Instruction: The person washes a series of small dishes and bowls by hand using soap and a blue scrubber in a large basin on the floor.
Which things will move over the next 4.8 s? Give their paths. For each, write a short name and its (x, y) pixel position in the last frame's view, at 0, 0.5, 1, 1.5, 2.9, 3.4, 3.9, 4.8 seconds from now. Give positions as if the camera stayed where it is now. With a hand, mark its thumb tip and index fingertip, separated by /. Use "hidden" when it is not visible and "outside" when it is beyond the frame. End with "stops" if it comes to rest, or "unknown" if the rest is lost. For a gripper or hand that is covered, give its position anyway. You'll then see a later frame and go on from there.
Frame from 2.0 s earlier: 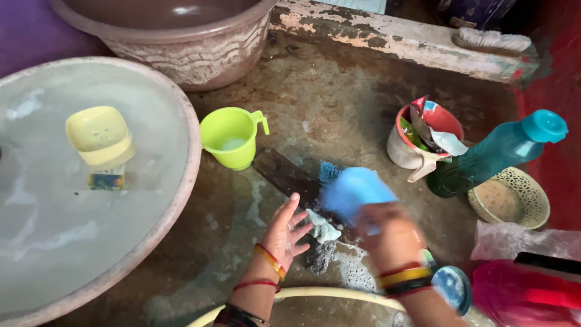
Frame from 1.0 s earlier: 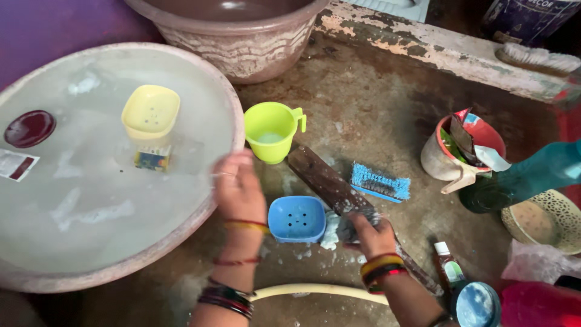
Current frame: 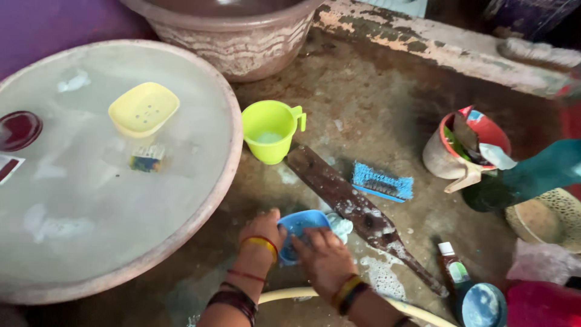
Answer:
blue plastic soap dish: (304, 233) (310, 244) (315, 234) (303, 243) (319, 221) (316, 223) (312, 227) (311, 226)
dark steel wool scrubber: (306, 238) (312, 237) (302, 249) (308, 216) (331, 219) (331, 250) (320, 247) (319, 234)
left hand: (281, 233)/(278, 222) (287, 241)/(280, 247) (289, 225)/(285, 234) (285, 224)/(284, 212) (329, 227)/(303, 210) (329, 231)/(314, 221) (321, 230)/(312, 229) (318, 227)/(310, 226)
right hand: (305, 259)/(295, 238) (318, 246)/(311, 241) (308, 242)/(300, 232) (318, 232)/(304, 220) (333, 232)/(328, 221) (328, 249)/(322, 239) (318, 255)/(313, 247) (315, 247)/(311, 239)

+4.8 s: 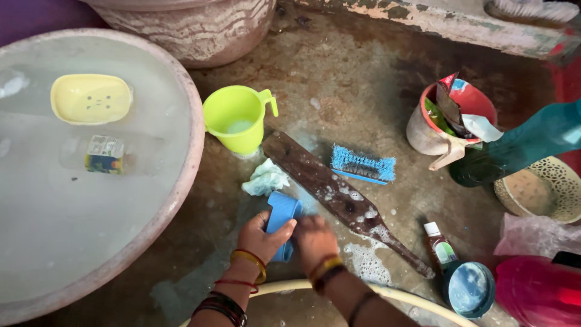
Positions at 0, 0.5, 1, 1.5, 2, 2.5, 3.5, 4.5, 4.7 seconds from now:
blue plastic soap dish: (284, 223) (283, 224) (286, 213) (289, 215) (290, 216) (276, 214) (280, 226) (283, 231) (286, 227)
dark steel wool scrubber: (299, 230) (302, 217) (297, 235) (289, 242) (288, 241) (276, 232) (281, 252) (294, 221) (289, 254)
left hand: (293, 223)/(286, 223) (294, 221)/(286, 221) (290, 215)/(287, 209) (291, 214)/(290, 211) (286, 208)/(283, 213) (268, 206)/(274, 208) (271, 200)/(263, 213) (281, 200)/(271, 211) (279, 199)/(269, 212)
right hand: (295, 243)/(291, 235) (302, 232)/(299, 221) (292, 227)/(286, 223) (295, 232)/(292, 228) (285, 260)/(286, 240) (271, 236)/(269, 222) (288, 248)/(281, 245) (285, 225)/(285, 217) (285, 253)/(284, 243)

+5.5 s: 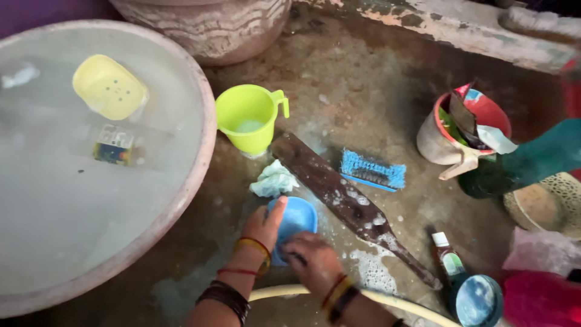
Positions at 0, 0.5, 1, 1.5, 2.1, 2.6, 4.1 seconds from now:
dark steel wool scrubber: (292, 254) (299, 238) (298, 228) (310, 232) (310, 201) (308, 213) hidden
left hand: (285, 196)/(277, 208) (282, 198)/(277, 211) (291, 200)/(279, 210) (297, 198)/(284, 208) (303, 199)/(289, 207) (296, 196)/(283, 208) (276, 199)/(279, 211)
right hand: (287, 249)/(286, 243) (295, 249)/(291, 245) (304, 242)/(295, 235) (310, 241)/(302, 235) (318, 223)/(314, 217) (297, 216)/(297, 210) (302, 233)/(297, 226)

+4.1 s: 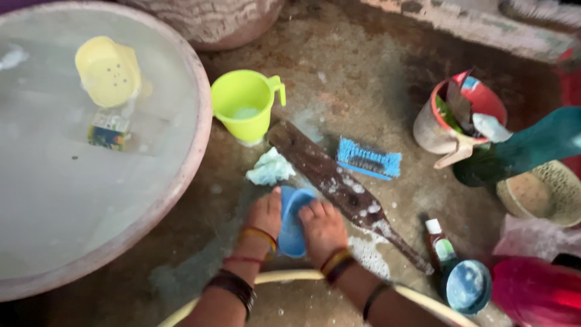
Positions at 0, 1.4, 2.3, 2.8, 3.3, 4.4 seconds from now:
blue plastic soap dish: (295, 221) (300, 227) (297, 219) (301, 218) (306, 219) (307, 240)
left hand: (278, 193)/(280, 205) (317, 254)/(295, 220) (308, 245)/(306, 229) (304, 247)/(303, 235) (312, 260)/(303, 234) (323, 246)/(315, 221)
right hand: (304, 228)/(298, 221) (301, 195)/(300, 184) (284, 228)/(287, 195) (277, 241)/(282, 205) (286, 254)/(285, 215) (311, 184)/(301, 191)

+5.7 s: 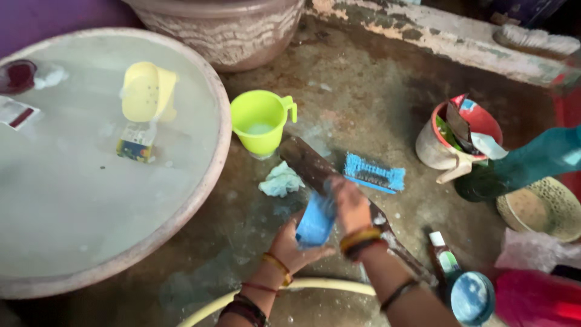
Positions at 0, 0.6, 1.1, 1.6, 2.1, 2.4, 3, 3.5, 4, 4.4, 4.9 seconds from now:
blue plastic soap dish: (316, 221) (303, 233) (305, 228) (308, 226) (316, 233) (313, 222) (308, 223) (305, 223) (309, 225) (310, 229) (310, 231)
dark steel wool scrubber: (330, 193) hidden hidden hidden (334, 205) (331, 204) hidden hidden (324, 198) hidden hidden
left hand: (333, 249)/(322, 216) (324, 247)/(308, 218) (326, 249)/(305, 220) (325, 248)/(302, 221) (321, 252)/(305, 222) (324, 239)/(299, 213) (325, 239)/(317, 213) (326, 240)/(303, 221) (322, 249)/(300, 219) (319, 253)/(298, 228) (320, 256)/(297, 229)
right hand: (344, 181)/(328, 181) (305, 209)/(310, 200) (300, 193)/(314, 185) (306, 195)/(318, 187) (340, 186)/(333, 199) (323, 208)/(327, 199) (293, 217)/(304, 200) (312, 201)/(317, 191) (321, 200)/(329, 192) (319, 195)/(330, 193) (321, 194)/(330, 188)

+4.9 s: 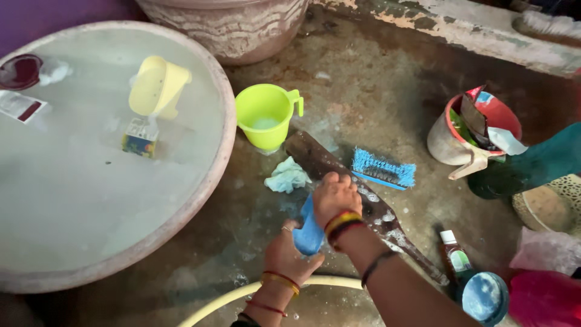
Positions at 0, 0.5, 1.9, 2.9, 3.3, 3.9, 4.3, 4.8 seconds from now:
blue plastic soap dish: (310, 226) (304, 227) (309, 213) (312, 219) (315, 205) (310, 221) (312, 221) (317, 209)
dark steel wool scrubber: hidden hidden hidden (321, 197) (309, 223) (317, 207) (322, 198) (327, 188)
left hand: (321, 251)/(298, 224) (317, 254)/(294, 227) (313, 222)/(303, 217) (313, 238)/(299, 222) (317, 226)/(307, 212) (323, 225)/(309, 214) stops
right hand: (322, 188)/(332, 182) (315, 195)/(326, 189) (305, 222)/(318, 200) (314, 189)/(320, 194) (314, 227)/(312, 214) (310, 206)/(309, 202) (313, 210)/(311, 202) (319, 183)/(319, 184)

